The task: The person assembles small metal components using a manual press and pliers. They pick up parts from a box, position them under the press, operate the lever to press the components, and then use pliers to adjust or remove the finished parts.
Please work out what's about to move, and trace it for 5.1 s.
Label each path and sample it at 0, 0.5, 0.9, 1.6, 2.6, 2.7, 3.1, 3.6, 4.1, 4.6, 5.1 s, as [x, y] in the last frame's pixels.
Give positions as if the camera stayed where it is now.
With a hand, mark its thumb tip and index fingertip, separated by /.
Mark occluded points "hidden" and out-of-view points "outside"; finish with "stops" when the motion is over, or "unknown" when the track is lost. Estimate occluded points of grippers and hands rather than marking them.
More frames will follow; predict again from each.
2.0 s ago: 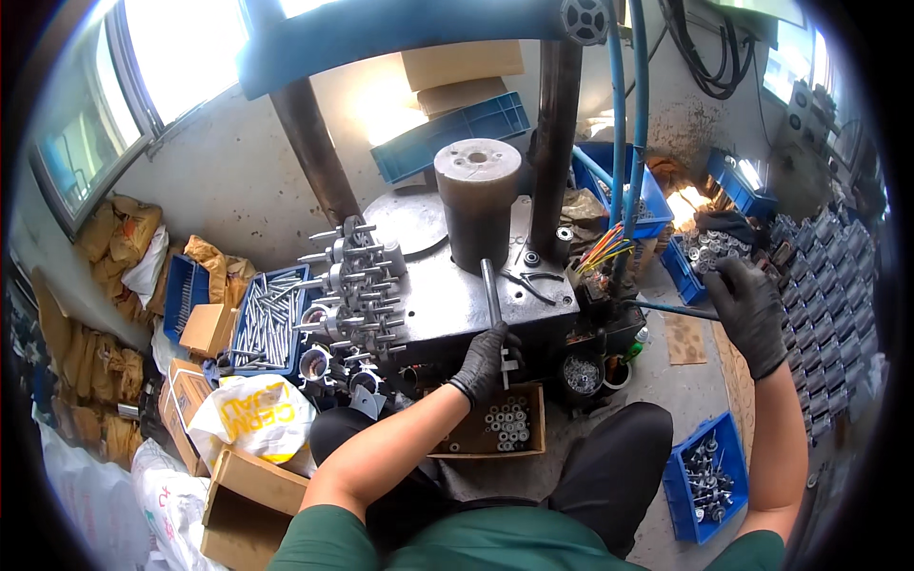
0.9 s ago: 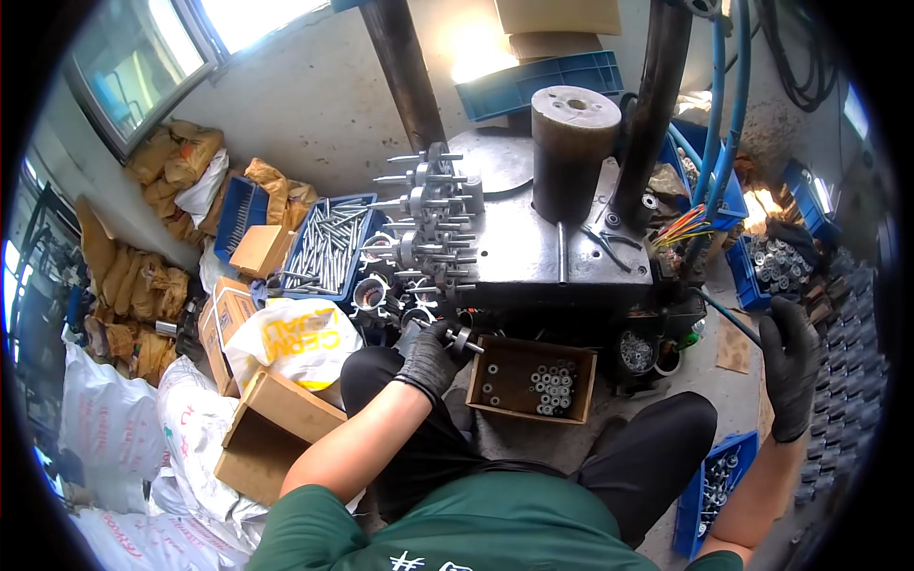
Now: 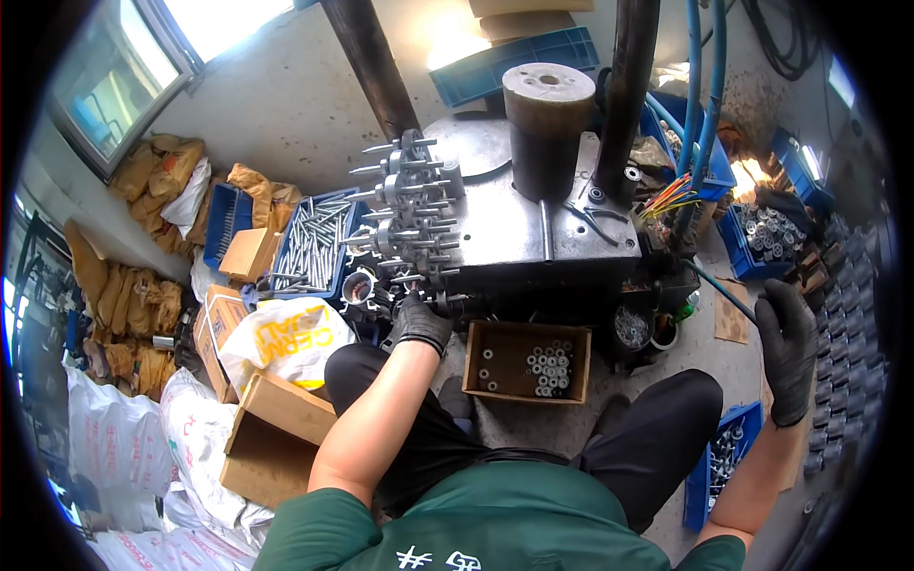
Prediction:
press lever with ball knob: [730, 297] [733, 300] [752, 313] stops
bent-nose circlip pliers: [587, 218] [587, 218] [587, 218] [587, 218] [587, 218] [587, 218] [587, 218] [587, 218] [587, 218] [594, 217] [623, 187]
bunch of small retaining rings: hidden hidden hidden hidden hidden hidden hidden [635, 320] [624, 303] [542, 312] [536, 297]
left hand: [414, 287]/[426, 280] [443, 304]/[460, 308] [569, 315]/[568, 312] [592, 342]/[587, 335] [604, 330]/[602, 332] [612, 329]/[609, 331] [622, 318]/[622, 322] [624, 299]/[634, 311] [628, 295]/[637, 285] [548, 295]/[548, 293] [528, 254]/[530, 248]
right hand: [765, 303]/[771, 285] [758, 326]/[763, 306] [657, 338]/[650, 329] [630, 337]/[639, 322] [642, 326]/[649, 320] [645, 327]/[652, 322] [648, 324]/[648, 317] [643, 313]/[640, 307] [656, 269]/[651, 264] [604, 223]/[605, 210] [635, 194]/[630, 185]

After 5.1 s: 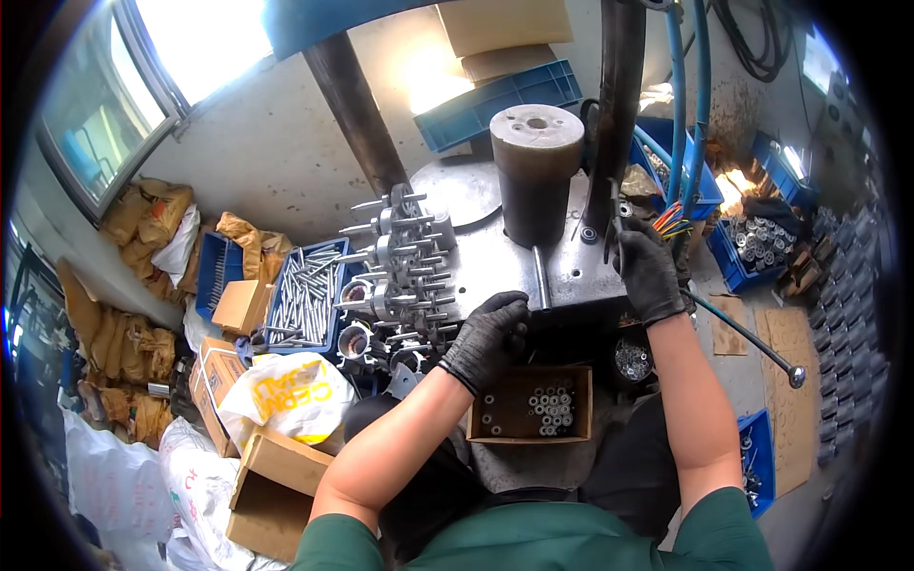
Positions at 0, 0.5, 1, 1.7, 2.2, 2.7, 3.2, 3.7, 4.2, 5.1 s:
bent-nose circlip pliers: [614, 228] [595, 279] [543, 335] [577, 300] [574, 300] [584, 290] [537, 316] [535, 316] [542, 351] [489, 356]
bunch of small retaining rings: [532, 346] [525, 332] [533, 338] [530, 336] [516, 334] [500, 333] [500, 332] [501, 334] [496, 326] hidden
left hand: [521, 304]/[523, 297] [510, 303]/[540, 310] [551, 354]/[543, 322] [531, 314]/[547, 311] [544, 316]/[545, 319] [507, 304]/[507, 304] [510, 310]/[503, 308] [502, 307]/[502, 307] [503, 326]/[505, 310] [543, 327]/[552, 323]
right hand: [625, 232]/[619, 222] [571, 290]/[568, 275] [549, 325]/[534, 312] [551, 312]/[555, 294] [553, 316]/[555, 294] [607, 269]/[582, 276] [571, 341]/[548, 302] [568, 343]/[545, 303] [536, 375]/[529, 342] [508, 382]/[503, 358]

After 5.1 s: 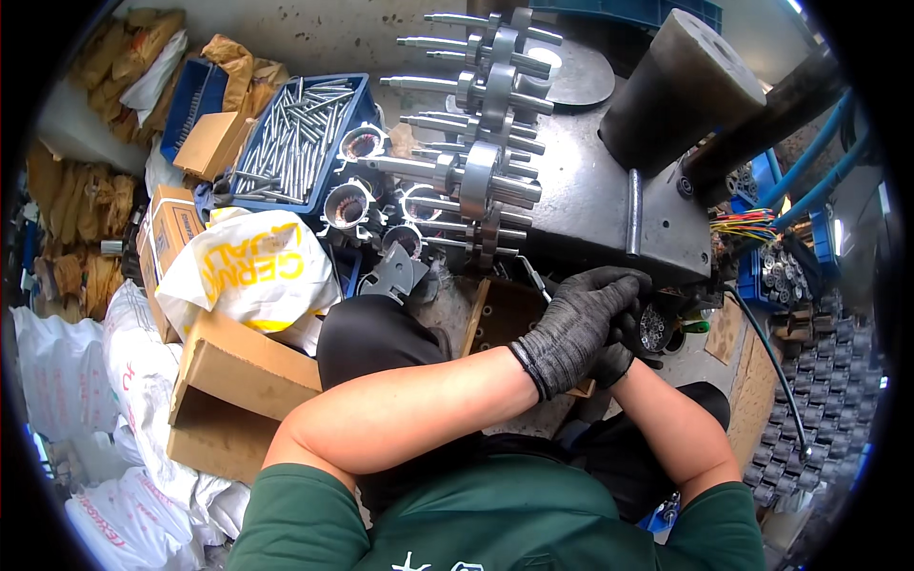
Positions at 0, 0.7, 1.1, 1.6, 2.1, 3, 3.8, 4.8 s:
bent-nose circlip pliers: [538, 283] [527, 280] [523, 281] [568, 282] [625, 284] hidden [539, 263] hidden
bunch of small retaining rings: hidden hidden hidden hidden [565, 284] [590, 268] [613, 303] hidden
left hand: [634, 283]/[642, 280] [636, 277]/[630, 276] [626, 275]/[622, 271] [594, 257]/[597, 254] [579, 254]/[586, 253] [611, 277]/[612, 256] [613, 269]/[624, 263] [607, 256]/[616, 243]
right hand: [551, 323]/[545, 285] [534, 332]/[529, 293] [528, 335]/[524, 296] [566, 326]/[571, 274] [643, 315]/[646, 263] [577, 327]/[570, 296] [569, 303]/[555, 287] [559, 314]/[557, 285]

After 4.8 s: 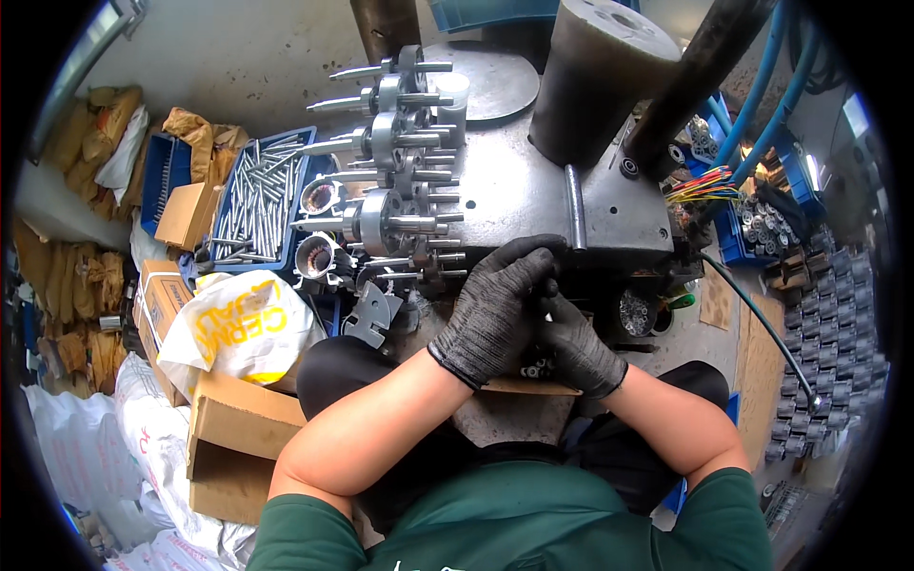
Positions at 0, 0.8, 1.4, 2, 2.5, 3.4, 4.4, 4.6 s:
bent-nose circlip pliers: hidden [633, 254] [609, 270] [618, 272] [613, 282] [625, 268] [609, 280] [603, 288]
bunch of small retaining rings: hidden [571, 315] [563, 328] [569, 329] [576, 337] hidden [518, 266] [519, 267]
left hand: [543, 259]/[554, 243] [575, 280]/[585, 291] [586, 308]/[589, 302] [580, 308]/[591, 305] [592, 306]/[594, 313] [602, 307]/[597, 307] [554, 269]/[550, 270] [553, 273]/[550, 268]
right hand: [518, 322]/[514, 294] [601, 307]/[603, 273] [601, 319]/[599, 283] [604, 322]/[600, 287] [613, 325]/[608, 286] [602, 315]/[605, 274] [645, 301]/[625, 265] [636, 307]/[620, 272]

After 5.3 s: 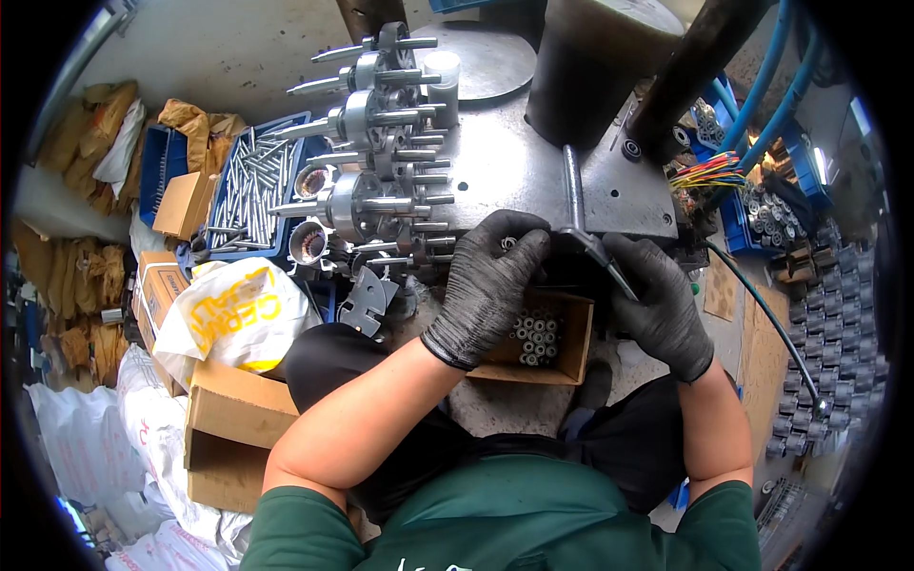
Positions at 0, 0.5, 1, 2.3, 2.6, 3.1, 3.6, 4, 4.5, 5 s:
bent-nose circlip pliers: [600, 254] [507, 269] [498, 258] [590, 260] [581, 257] [575, 258] [572, 258] [575, 248] [482, 255] [475, 251]
bunch of small retaining rings: [508, 244] hidden hidden [505, 262] [520, 273] [516, 275] [511, 277] [508, 279] hidden hidden
left hand: [547, 237]/[547, 236] [604, 288]/[605, 284] [591, 281]/[608, 272] [529, 246]/[532, 222] [533, 231]/[530, 232] [524, 232]/[520, 230] [522, 235]/[516, 232] [509, 259]/[513, 234] [505, 289]/[529, 282] [505, 284]/[528, 270]
right hand: [619, 297]/[606, 241] [518, 320]/[518, 285] [513, 310]/[511, 275] [611, 297]/[604, 227] [611, 298]/[599, 229] [611, 297]/[593, 233] [611, 298]/[592, 234] [588, 298]/[579, 229] [492, 313]/[486, 237] [482, 306]/[473, 232]

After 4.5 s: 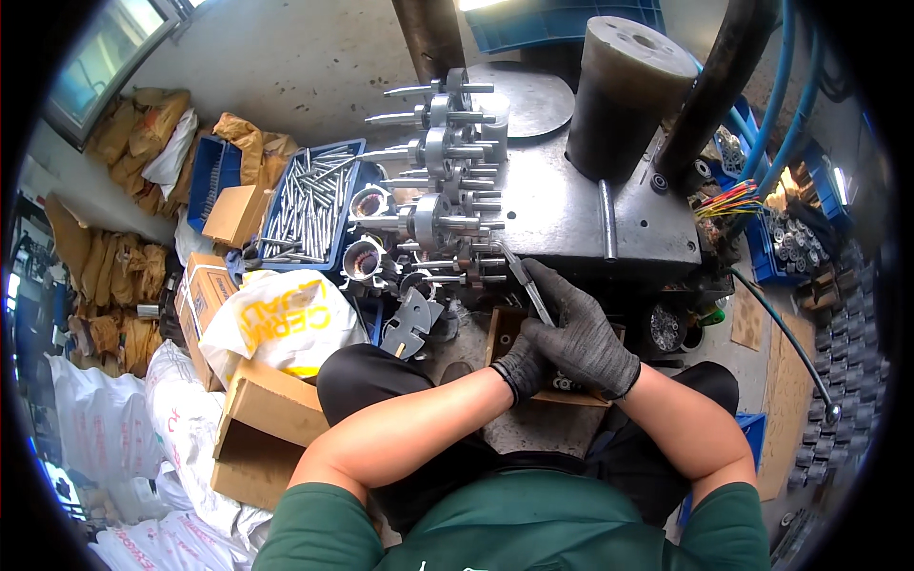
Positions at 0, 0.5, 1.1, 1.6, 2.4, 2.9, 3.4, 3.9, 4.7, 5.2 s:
bent-nose circlip pliers: [523, 276] [516, 271] [501, 285] [562, 303] [577, 225] [527, 206] [535, 210] [592, 285] [637, 313] [627, 311]
left hand: [540, 312]/[562, 307] [540, 306]/[562, 293] [563, 314]/[584, 316] [587, 338]/[589, 339] [582, 302]/[584, 300] [590, 301]/[597, 296] [592, 292]/[599, 291] [548, 306]/[554, 299] [600, 315]/[601, 318] [601, 319]/[603, 316]
right hand: [530, 326]/[526, 259] [522, 320]/[515, 255] [506, 340]/[492, 289] [566, 332]/[538, 293] [537, 247]/[532, 233] [487, 219]/[486, 210] [504, 204]/[499, 209] [613, 298]/[577, 276] [616, 339]/[627, 315] [617, 325]/[627, 305]

